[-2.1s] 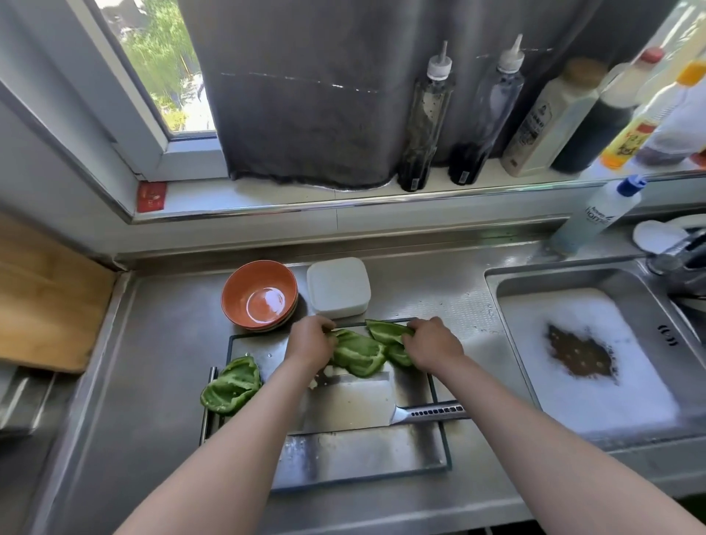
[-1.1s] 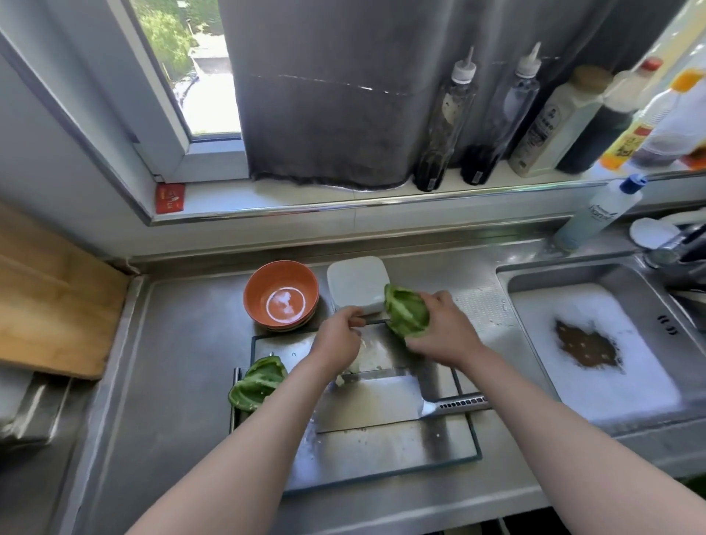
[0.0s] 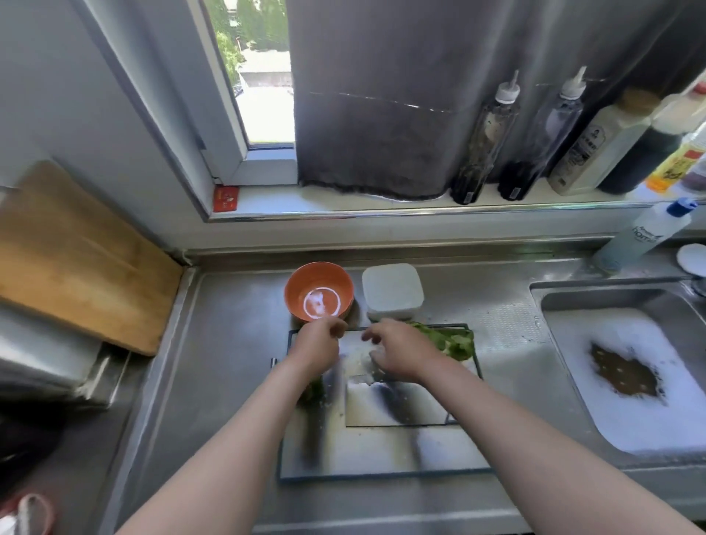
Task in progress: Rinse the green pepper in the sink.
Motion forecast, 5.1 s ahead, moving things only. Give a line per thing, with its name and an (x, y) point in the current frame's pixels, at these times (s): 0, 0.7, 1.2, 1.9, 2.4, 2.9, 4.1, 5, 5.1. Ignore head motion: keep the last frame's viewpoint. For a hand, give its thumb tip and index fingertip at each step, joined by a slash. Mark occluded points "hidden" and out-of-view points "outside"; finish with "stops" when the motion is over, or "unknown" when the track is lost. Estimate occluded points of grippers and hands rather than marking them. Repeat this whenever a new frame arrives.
green pepper half: (312, 392) (325, 351) (556, 314) outside outside (688, 333) outside (689, 309) (698, 314)
left hand: (329, 337)/(345, 326) (300, 351)/(311, 347) (532, 309)/(525, 297) (683, 323)/(685, 312) (672, 324)/(662, 310) (657, 332)/(645, 318) (676, 331)/(683, 336) (653, 316)/(642, 311) (659, 318)/(653, 317)
right hand: (373, 354)/(364, 338) (343, 354)/(333, 349) (559, 322)/(550, 312) outside outside (687, 331)/(701, 343) outside (705, 329)/outside outside

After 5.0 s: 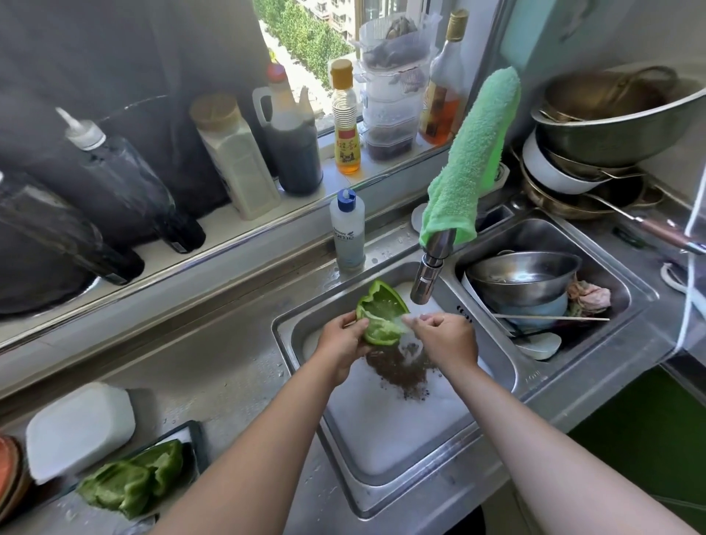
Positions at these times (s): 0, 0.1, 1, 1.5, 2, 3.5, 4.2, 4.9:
green pepper half: (382, 313) (386, 318) (416, 313) (401, 319) (383, 331) (379, 344) (121, 427) outside
left hand: (367, 324)/(365, 317) (372, 325)/(374, 321) (395, 300)/(398, 303) (385, 306)/(387, 302) (383, 312)/(378, 316) (355, 346)/(338, 321) (93, 483)/(73, 423) outside
right hand: (410, 320)/(423, 341) (419, 320)/(416, 321) (432, 322)/(420, 318) (419, 315)/(407, 323) (424, 260)/(410, 258) (380, 340)/(390, 339) (86, 457)/(97, 435) outside

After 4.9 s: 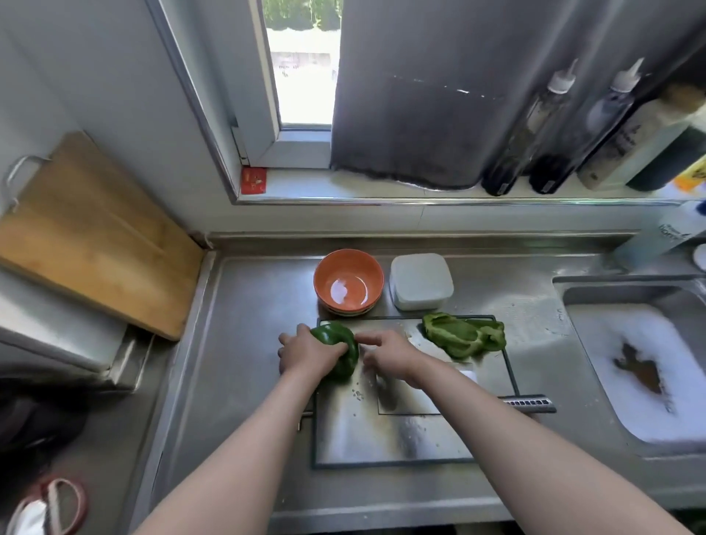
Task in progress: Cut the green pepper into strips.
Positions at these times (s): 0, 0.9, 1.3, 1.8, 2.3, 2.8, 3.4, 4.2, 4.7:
green pepper half: (335, 350) (347, 339) (339, 341) stops
steel cleaver: (436, 397) (443, 389) (454, 373) (431, 345) (441, 370) (503, 385) (529, 426) (466, 394) (446, 396)
left hand: (345, 345)/(310, 335) (345, 357)/(340, 323) (362, 333)/(370, 327) (367, 383)/(372, 368) (383, 398)/(374, 361) (436, 398)/(421, 359) (446, 416)/(447, 391) (399, 438)/(379, 381) (425, 425)/(409, 376)
right hand: (374, 359)/(350, 343) (501, 412)/(473, 378) (503, 400)/(489, 384) (474, 384)/(454, 355) (478, 396)/(463, 386) (538, 427)/(537, 433) (556, 464)/(550, 474) (496, 424)/(491, 440) (477, 418)/(482, 433)

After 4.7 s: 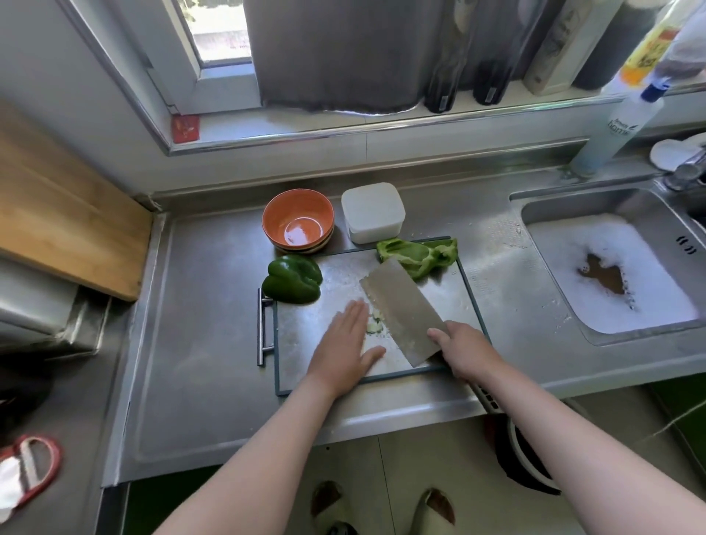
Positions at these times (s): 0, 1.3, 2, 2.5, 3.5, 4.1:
steel cleaver: (406, 317) (344, 329) (492, 334) outside (612, 477) (653, 487)
left hand: (381, 340)/(363, 298) (340, 332)/(313, 303) (498, 344)/(477, 294) outside (569, 437)/(571, 427) (609, 436)/(599, 444)
right hand: (432, 327)/(438, 340) (345, 352)/(355, 383) (489, 358)/(470, 393) outside (619, 491)/(613, 503) (660, 502)/(654, 513)

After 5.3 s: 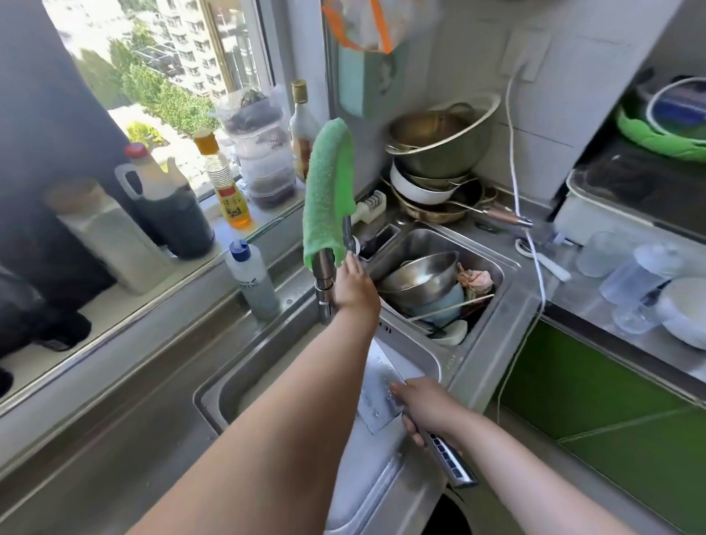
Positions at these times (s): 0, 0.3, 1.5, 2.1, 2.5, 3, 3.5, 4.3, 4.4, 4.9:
steel cleaver: (383, 392) (377, 384) (327, 353) (308, 361) (312, 354) (363, 351) (326, 348) (361, 373) (358, 366) (346, 352)
left hand: (363, 283)/(354, 258) (348, 289)/(346, 266) (280, 388)/(281, 357) (229, 376)/(239, 374) (229, 384)/(234, 383) (329, 343)/(339, 329) (289, 346)/(303, 348) (333, 342)/(342, 337) (325, 354)/(331, 353) unknown
right hand: (396, 385)/(400, 403) (388, 376)/(398, 394) (342, 355)/(344, 368) (372, 378)/(347, 361) (347, 365)/(347, 372) (377, 368)/(383, 376) (340, 360)/(340, 365) (375, 372)/(377, 379) (375, 370)/(378, 375) (375, 348)/(372, 348)

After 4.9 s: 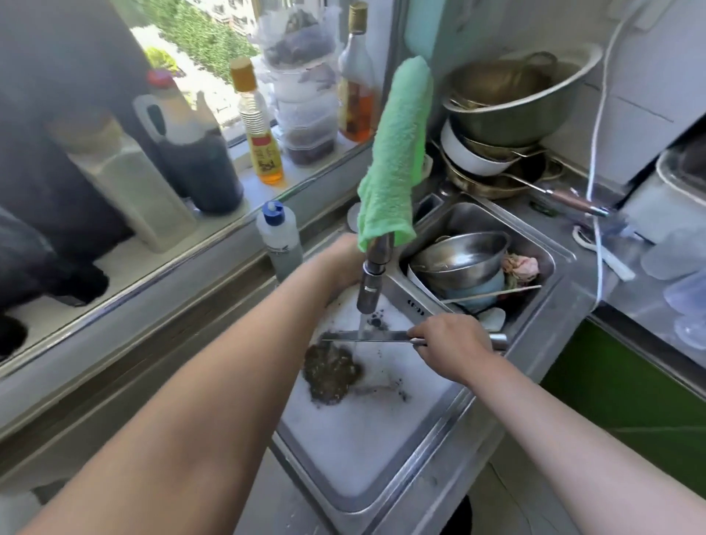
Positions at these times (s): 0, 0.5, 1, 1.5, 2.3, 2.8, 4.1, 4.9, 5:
steel cleaver: (381, 336) (379, 340) (372, 342) (326, 400) outside outside outside outside outside
right hand: (414, 337)/(408, 335) (417, 340)/(411, 338) (415, 362)/(411, 367) (377, 419)/(378, 424) outside outside outside outside outside

